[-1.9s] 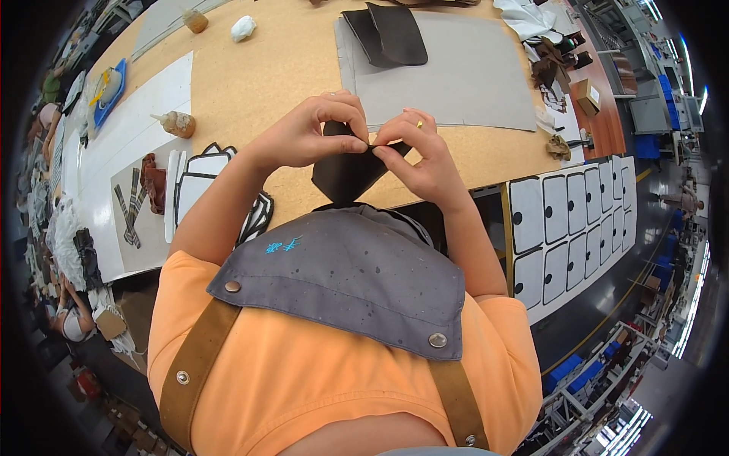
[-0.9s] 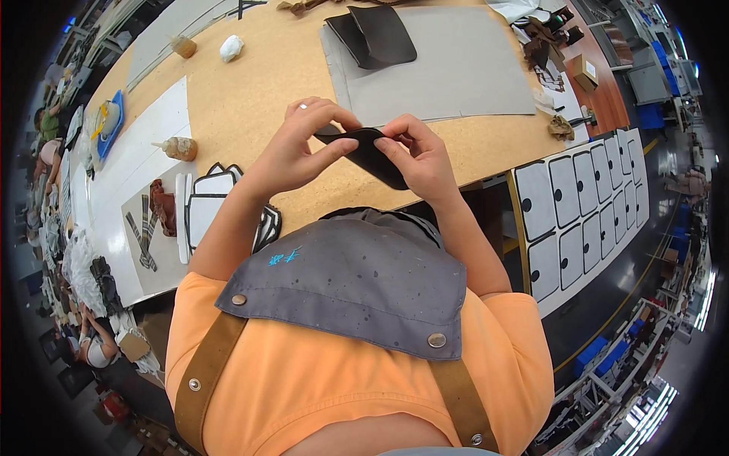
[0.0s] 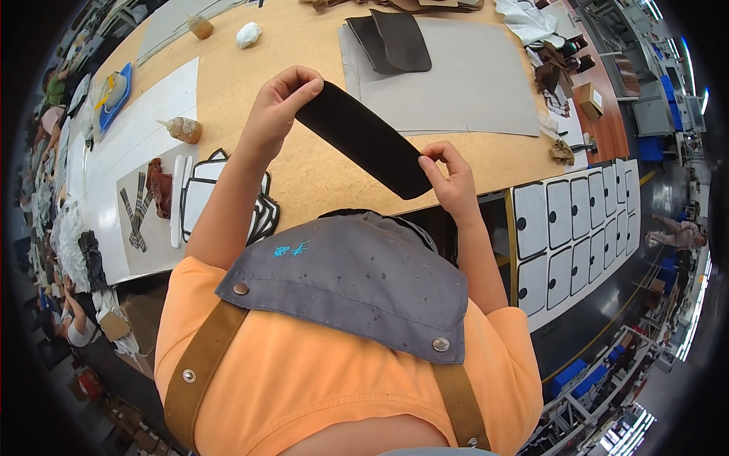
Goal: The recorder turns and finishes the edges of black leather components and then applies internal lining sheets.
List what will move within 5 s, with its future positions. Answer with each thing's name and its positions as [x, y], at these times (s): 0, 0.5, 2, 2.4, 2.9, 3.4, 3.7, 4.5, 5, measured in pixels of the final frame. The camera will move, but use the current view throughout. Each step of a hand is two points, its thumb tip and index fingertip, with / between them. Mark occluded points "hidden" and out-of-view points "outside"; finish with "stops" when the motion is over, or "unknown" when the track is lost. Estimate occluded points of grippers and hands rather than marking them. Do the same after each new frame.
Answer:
black leather flap: [362, 137] [362, 135] [367, 160] [371, 160] [360, 153] [356, 177] [346, 181] [349, 170] [390, 154]
left hand: [318, 85]/[321, 85] [302, 85]/[307, 88] [358, 142]/[358, 133] [337, 139]/[334, 138] [311, 139]/[311, 140] [352, 164]/[354, 154] [346, 170]/[348, 163] [345, 155]/[345, 151] [392, 141]/[393, 137]
right hand: [422, 159]/[423, 157] [430, 149]/[424, 139] [381, 154]/[382, 150] [412, 162]/[413, 156] [429, 155]/[432, 154] [371, 169]/[377, 164] [360, 171]/[367, 166] [368, 168]/[375, 161] [408, 150]/[408, 144]

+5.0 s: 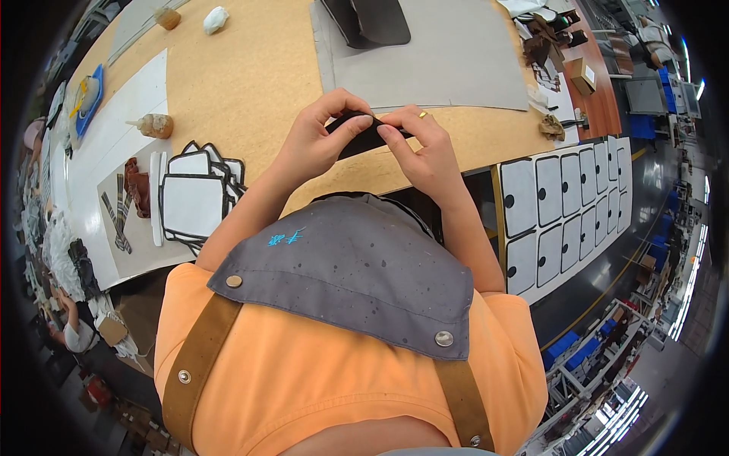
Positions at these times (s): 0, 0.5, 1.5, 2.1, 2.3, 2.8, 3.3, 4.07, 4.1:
black leather flap: [363, 137] [423, 120] [435, 141] [441, 150] [440, 153] [441, 155] [427, 132] [421, 97] [419, 88]
left hand: [365, 123]/[367, 119] [403, 112]/[400, 108] [401, 117]/[395, 116] [416, 135]/[414, 127] [419, 137]/[414, 130] [423, 145]/[415, 139] [400, 90]/[399, 67] [349, 87]/[347, 77] [353, 87]/[351, 75]
right hand: [382, 132]/[384, 126] [414, 123]/[418, 120] [436, 135]/[440, 123] [429, 138]/[433, 134] [429, 140]/[433, 135] [429, 145]/[435, 145] [432, 132]/[440, 124] [463, 112]/[457, 104] [462, 110]/[455, 104]

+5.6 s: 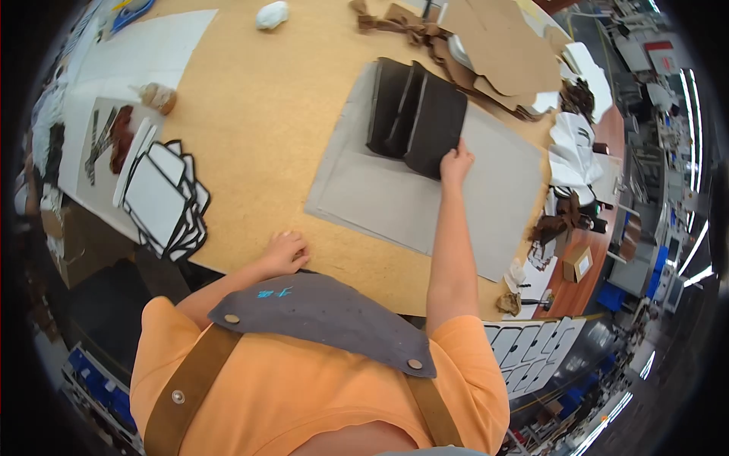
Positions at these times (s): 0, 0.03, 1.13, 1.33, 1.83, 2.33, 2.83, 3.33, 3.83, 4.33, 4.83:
black leather flap: [437, 123] [437, 124] [431, 160] stops
white-lined black leather panel: [154, 199] [154, 199] [149, 192] [148, 199] [351, 234] stops
white-lined black leather panel with dot: [436, 364] [436, 364] [436, 364] [436, 364] [436, 364] [442, 349] [432, 349] [373, 345] [420, 358] [414, 362] [402, 355]
left hand: [305, 259]/[303, 256] [306, 259]/[304, 255] [133, 185]/[133, 179] [149, 173]/[148, 159] [283, 232]/[301, 221] [288, 236]/[302, 221] [323, 253]/[331, 239] [325, 224]/[329, 226] [325, 225]/[343, 223] [334, 246]/[361, 259] [331, 244]/[355, 254]
right hand: [454, 153]/[463, 141] [453, 152]/[462, 141] [370, 265]/[367, 261] [371, 265]/[369, 261] [381, 304]/[380, 297] [417, 334]/[433, 329] [442, 320]/[447, 310] [404, 293]/[405, 287] [425, 302]/[426, 294] [416, 315]/[416, 313] [420, 311]/[421, 310]

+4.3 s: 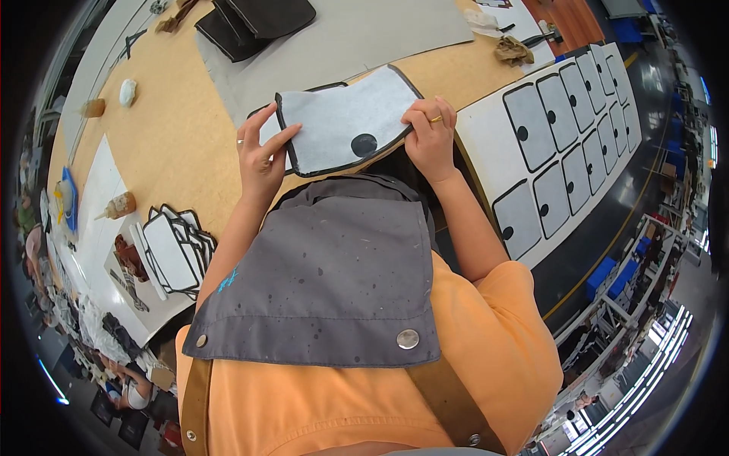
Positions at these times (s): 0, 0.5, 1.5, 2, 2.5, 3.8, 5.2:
white-lined black leather panel with dot: [345, 122] [314, 125] [270, 132] [260, 124] [261, 125] [259, 121] [262, 115]
left hand: [277, 142]/[298, 126] [274, 143]/[288, 127] [266, 152]/[269, 150] [271, 147]/[266, 140] [273, 146]/[267, 133] [275, 152]/[267, 130] [279, 149]/[274, 127]
right hand: [415, 125]/[405, 120] [414, 117]/[407, 113] [356, 104]/[353, 101] [362, 101]/[360, 97] [370, 98]/[368, 94] [367, 100]/[364, 96] [360, 101]/[361, 99]

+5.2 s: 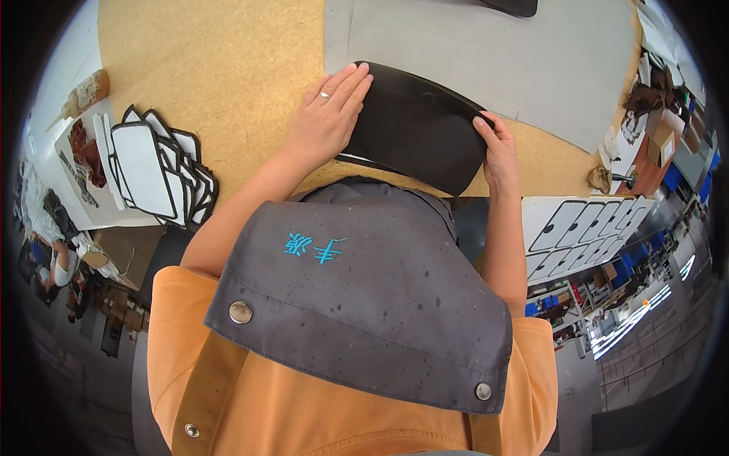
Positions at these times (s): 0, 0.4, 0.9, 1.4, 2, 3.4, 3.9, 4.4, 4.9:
white-lined black leather panel: [355, 158] [355, 158] [355, 158] [355, 158] [355, 158] [355, 158] [393, 120] [527, 143] [533, 206]
white-lined black leather panel with dot: [412, 125] [409, 128] [408, 130] [402, 124] [399, 118] [398, 113] [397, 109] [475, 141] [498, 187]
left hand: [355, 106]/[368, 78] [367, 103]/[376, 72] [396, 122]/[415, 91] [413, 124]/[431, 99] [414, 113]/[443, 96] [430, 126]/[458, 117] [321, 86]/[327, 49] [445, 93]/[491, 69] [454, 189]/[497, 188]
right hand: [476, 119]/[474, 111] [471, 114]/[470, 108] [465, 111]/[462, 107] [465, 115]/[460, 113] [460, 129]/[450, 138] [435, 143]/[426, 151] [451, 138]/[439, 145] [515, 158]/[527, 161] [518, 189]/[531, 203]

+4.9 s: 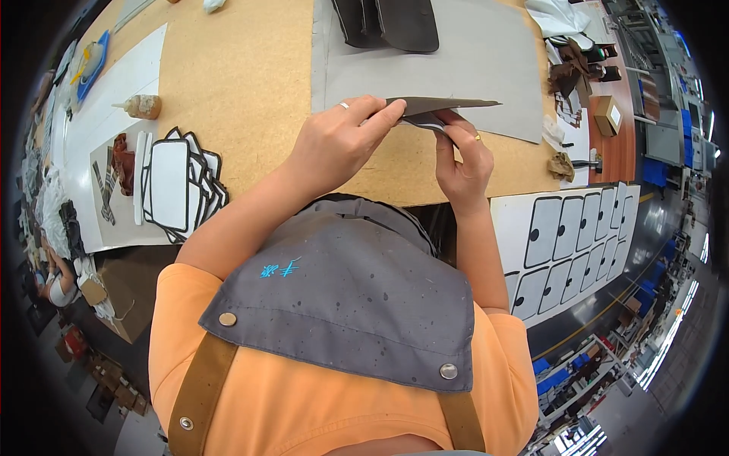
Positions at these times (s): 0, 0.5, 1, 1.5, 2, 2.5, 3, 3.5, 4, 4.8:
white-lined black leather panel: [427, 105] [407, 94] [338, 126] [361, 130] [381, 118] [395, 111] [377, 113] [375, 118] [378, 128] [390, 123]
white-lined black leather panel with dot: [412, 119] [377, 131] [352, 169] [351, 167] [369, 155] [369, 148] [363, 151] [359, 156] [353, 156] [373, 160]
left hand: [382, 123]/[400, 104] [334, 114]/[339, 109] [372, 150]/[380, 129] [367, 166]/[372, 162] [376, 141]/[377, 132] [375, 129]/[373, 128] [359, 135]/[361, 132] [355, 140]/[362, 137] [352, 141]/[357, 137] [367, 141]/[369, 139]
right hand: [439, 131]/[445, 128] [407, 141]/[412, 129] [387, 139]/[383, 138] [396, 128]/[401, 129] [410, 160]/[403, 166] [405, 154]/[405, 153] [392, 152]/[398, 153] [389, 156]/[395, 156] [379, 169]/[388, 175] [401, 167]/[410, 171]

